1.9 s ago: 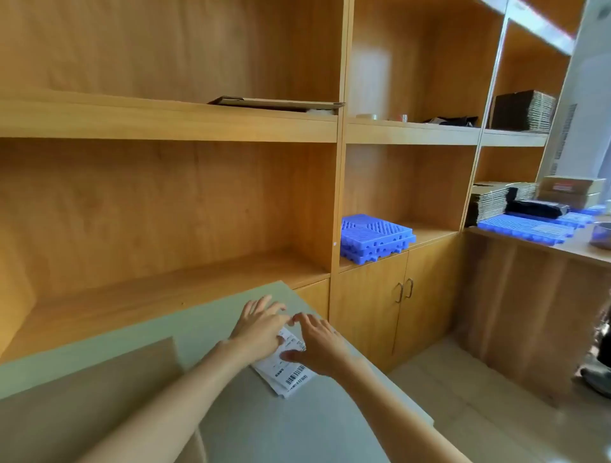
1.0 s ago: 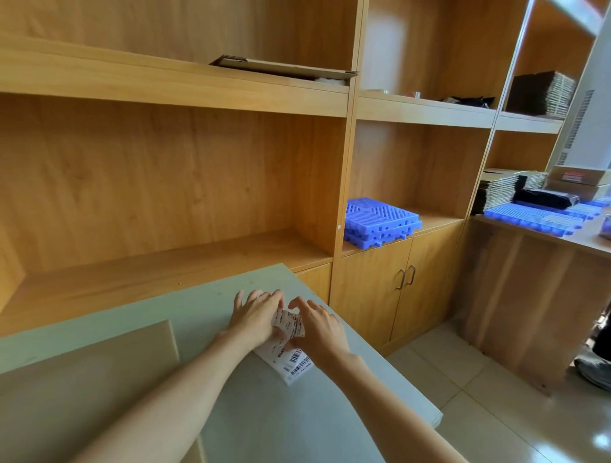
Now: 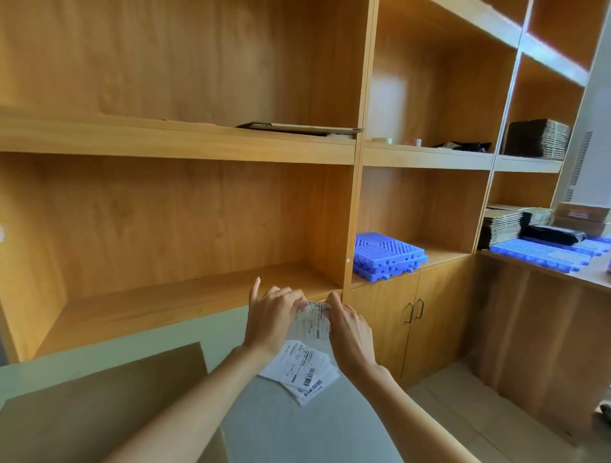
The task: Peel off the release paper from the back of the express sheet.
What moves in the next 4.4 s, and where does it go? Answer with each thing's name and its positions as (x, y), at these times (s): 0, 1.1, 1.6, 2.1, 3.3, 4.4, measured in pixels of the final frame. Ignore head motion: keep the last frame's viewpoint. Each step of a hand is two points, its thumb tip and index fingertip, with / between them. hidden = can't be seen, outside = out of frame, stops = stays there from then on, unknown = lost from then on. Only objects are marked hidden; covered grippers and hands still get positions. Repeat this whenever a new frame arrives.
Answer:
white printed shipping label: (309, 322) (23, 368) outside (19, 380) (80, 327) (60, 312)
left hand: (308, 301)/(304, 308) (68, 308)/(52, 327) (37, 322)/(26, 338) (55, 327)/(43, 338) (71, 345)/(74, 352) (40, 289)/(44, 304)
right hand: (330, 317)/(329, 310) (128, 307)/(104, 305) (108, 313)/(81, 320) (109, 320)/(89, 328) (101, 334)/(88, 343) (128, 325)/(125, 330)

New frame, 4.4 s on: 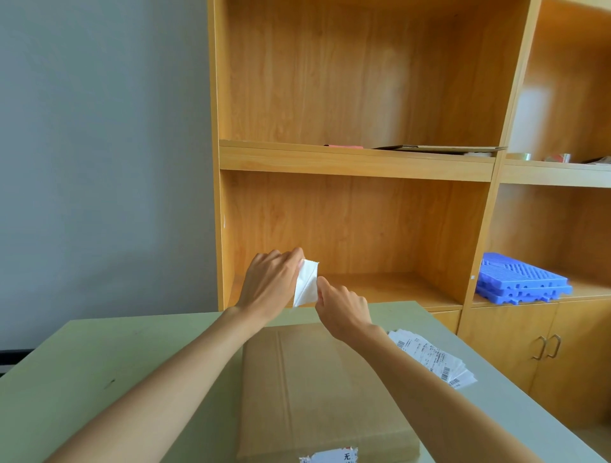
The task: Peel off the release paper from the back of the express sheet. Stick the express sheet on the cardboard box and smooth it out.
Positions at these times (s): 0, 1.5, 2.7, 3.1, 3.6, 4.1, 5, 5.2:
white printed shipping label: (304, 275) (338, 218) (372, 273) (351, 268) (330, 265) (334, 306) (309, 328) (312, 336)
white release paper: (309, 293) (367, 289) (390, 351) stops
left hand: (296, 259)/(294, 269) (318, 172)/(320, 189) (331, 232)/(334, 246) (315, 236)/(317, 251) (306, 247)/(310, 261) (320, 254)/(310, 260) (300, 316)/(288, 320) (290, 332)/(288, 327)
right hand: (326, 293)/(326, 296) (391, 321)/(382, 311) (437, 354)/(422, 356) (407, 287)/(410, 288) (343, 275)/(335, 258) (340, 263)/(337, 258) (312, 316)/(322, 315) (308, 315)/(320, 318)

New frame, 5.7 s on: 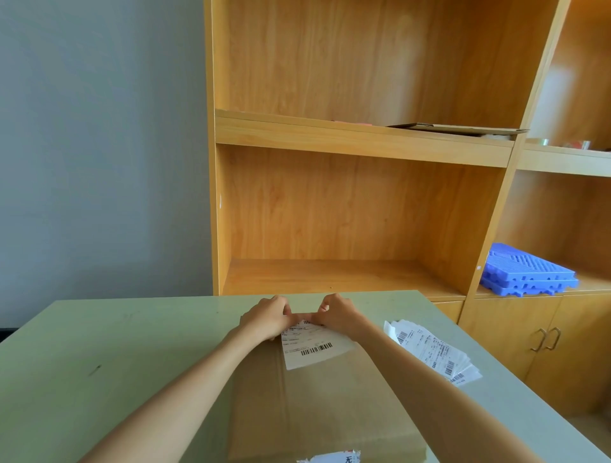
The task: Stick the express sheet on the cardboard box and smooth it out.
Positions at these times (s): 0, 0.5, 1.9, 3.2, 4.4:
white printed shipping label: (313, 343) (311, 346) (315, 360) stops
left hand: (305, 313)/(287, 319) (302, 319)/(285, 322) (315, 336)/(278, 323) (316, 369)/(304, 318) (306, 330)/(282, 315)
right hand: (298, 316)/(321, 315) (302, 318)/(322, 313) (306, 333)/(337, 319) (320, 370)/(341, 335) (315, 334)/(341, 316)

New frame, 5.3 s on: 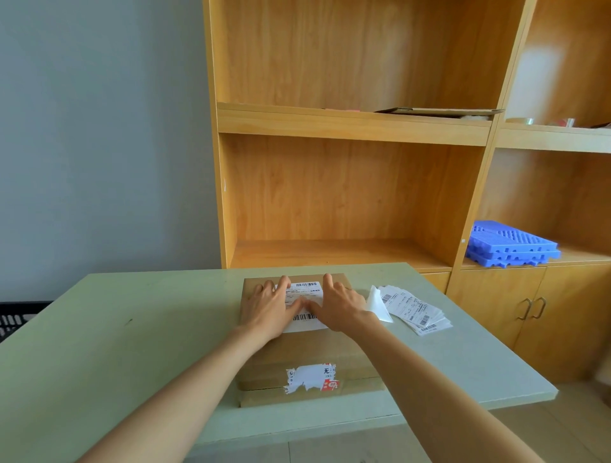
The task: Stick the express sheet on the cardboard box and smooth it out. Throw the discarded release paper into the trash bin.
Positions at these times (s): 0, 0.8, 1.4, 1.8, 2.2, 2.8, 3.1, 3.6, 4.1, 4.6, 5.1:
white release paper: (378, 305) (378, 305) (378, 305) (378, 305) (378, 305) (378, 305) (378, 305) (378, 305) (372, 312) (369, 309) (396, 276)
left hand: (304, 295)/(288, 284) (293, 300)/(287, 287) (276, 305)/(276, 292) (285, 304)/(281, 288) (301, 315)/(294, 287) (279, 311)/(285, 287) (259, 300)/(282, 280) (341, 266)/(350, 268) (389, 301)/(368, 289) (374, 286)/(371, 285) (379, 271)/(391, 268)
right hand: (304, 299)/(328, 273) (314, 301)/(332, 286) (333, 307)/(339, 295) (328, 304)/(340, 297) (305, 315)/(321, 291) (340, 317)/(347, 307) (360, 306)/(348, 306) (412, 290)/(388, 275) (379, 302)/(369, 282) (379, 292)/(375, 286) (411, 274)/(405, 271)

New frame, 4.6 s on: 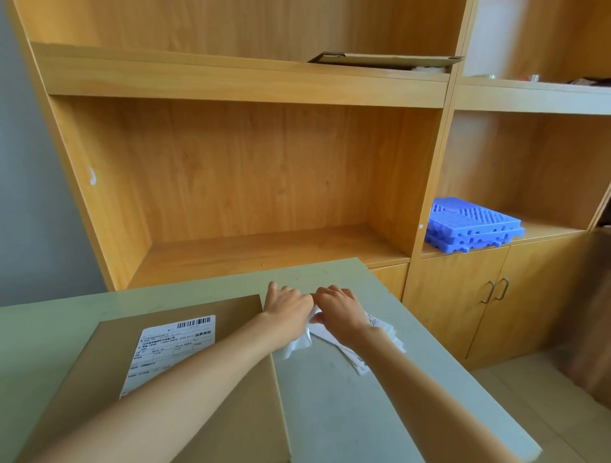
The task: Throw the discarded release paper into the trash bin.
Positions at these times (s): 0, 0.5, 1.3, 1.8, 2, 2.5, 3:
white release paper: (301, 334) (326, 296) outside outside outside outside outside
left hand: (302, 306)/(300, 304) (299, 293)/(316, 287) (488, 453)/(502, 460) outside outside outside outside
right hand: (312, 311)/(308, 302) (345, 293)/(337, 289) (534, 461)/(528, 453) outside outside outside outside

